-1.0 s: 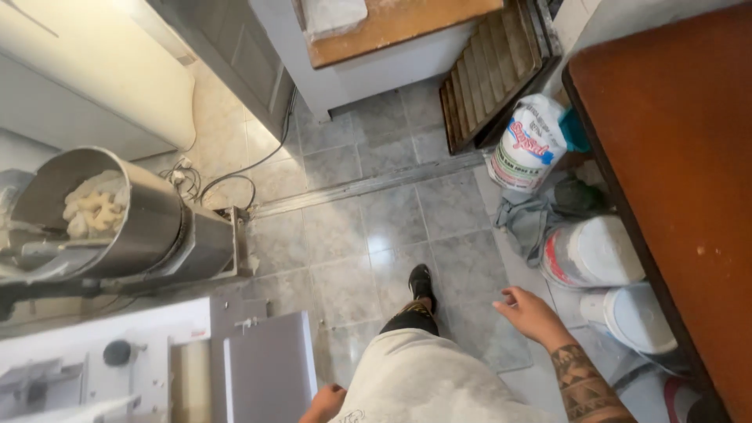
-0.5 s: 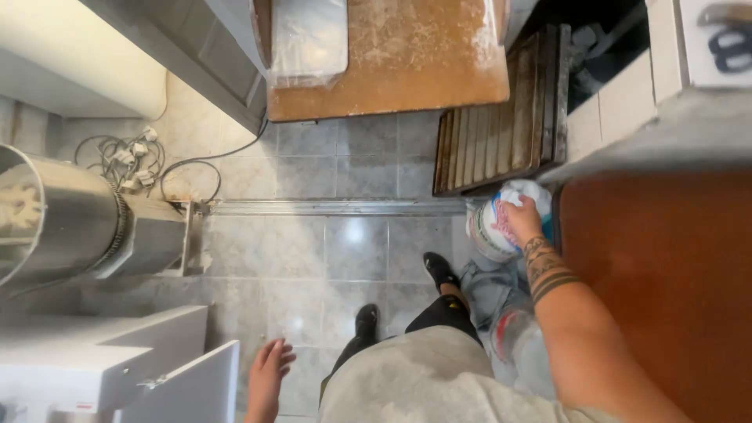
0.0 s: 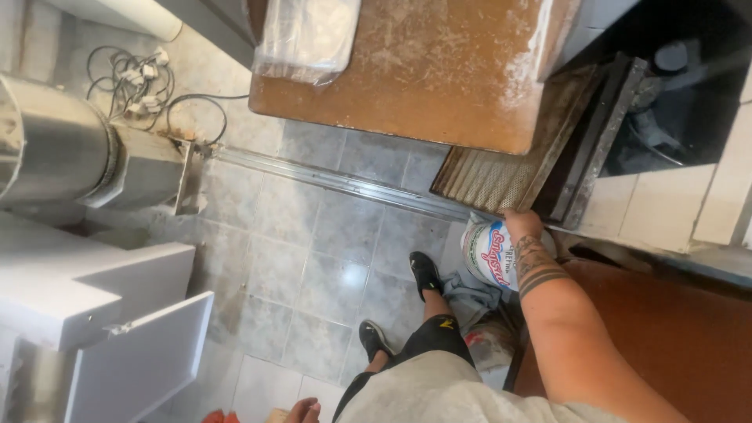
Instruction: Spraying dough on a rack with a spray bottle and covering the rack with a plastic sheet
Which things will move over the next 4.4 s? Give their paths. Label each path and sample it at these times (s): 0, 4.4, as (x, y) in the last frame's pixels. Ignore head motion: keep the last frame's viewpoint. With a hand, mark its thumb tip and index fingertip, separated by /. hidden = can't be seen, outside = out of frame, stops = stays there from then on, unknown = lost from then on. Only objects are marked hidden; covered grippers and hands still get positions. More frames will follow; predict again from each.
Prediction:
left hand: (320, 402)/(320, 402) outside

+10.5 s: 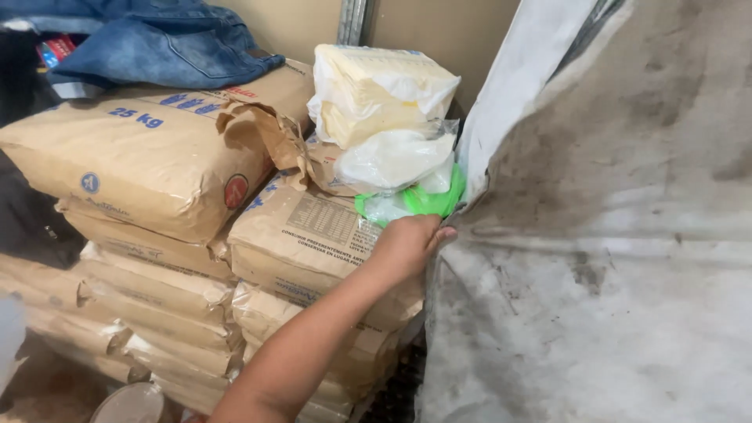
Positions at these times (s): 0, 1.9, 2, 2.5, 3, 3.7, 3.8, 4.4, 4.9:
stained white plastic cover sheet: (611, 247) (561, 144) (579, 143) (564, 169) (495, 280) (506, 368) (507, 378) (486, 406) (451, 390)
left hand: (452, 234)/(434, 238) (677, 9)/outside outside (649, 36)/outside (353, 366)/(371, 361) (428, 410)/(432, 389) (421, 411)/(423, 399) (409, 408)/(414, 407) (393, 406)/(389, 396)

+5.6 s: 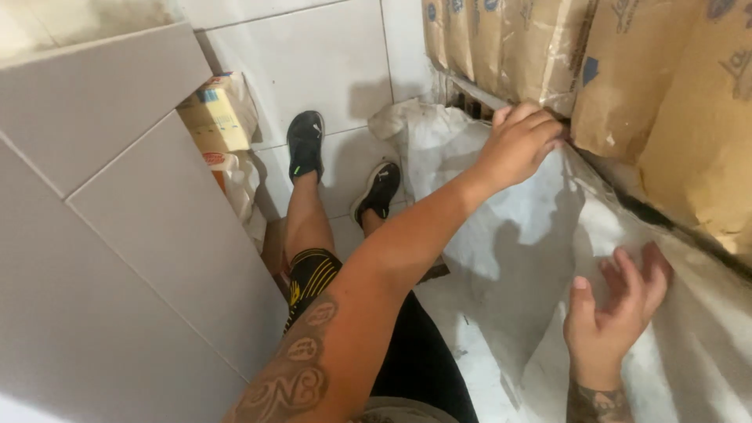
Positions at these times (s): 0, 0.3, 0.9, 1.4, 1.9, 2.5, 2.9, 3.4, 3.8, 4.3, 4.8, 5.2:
stained white plastic cover sheet: (576, 258) (579, 252) (569, 251) (531, 208) (530, 205) (559, 283) (559, 283) outside outside outside hidden hidden
left hand: (558, 145)/(558, 138) (564, 132)/(574, 123) (545, 144)/(559, 128) (450, 103)/(455, 104) (466, 89)/(469, 84) (461, 150)/(459, 136) (569, 231)/(576, 218) outside outside outside unknown
right hand: (583, 283)/(617, 258) (582, 297)/(606, 274) (439, 285)/(441, 267) (409, 284)/(417, 269) (411, 288)/(421, 279) (405, 290)/(407, 282) (426, 312)/(423, 308) (467, 370)/(462, 366) (471, 358)/(470, 352) (520, 349)/(508, 340) unknown

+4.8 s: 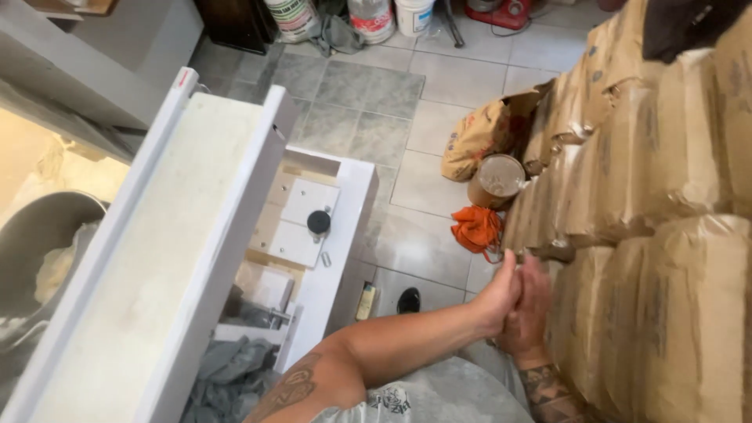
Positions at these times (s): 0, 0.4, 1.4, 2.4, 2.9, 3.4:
left hand: (508, 252)/(552, 264) (489, 179)/(486, 171) outside outside outside/(91, 6) outside
right hand: (513, 313)/(525, 267) (524, 163)/(494, 167) (437, 49)/(443, 58) unknown

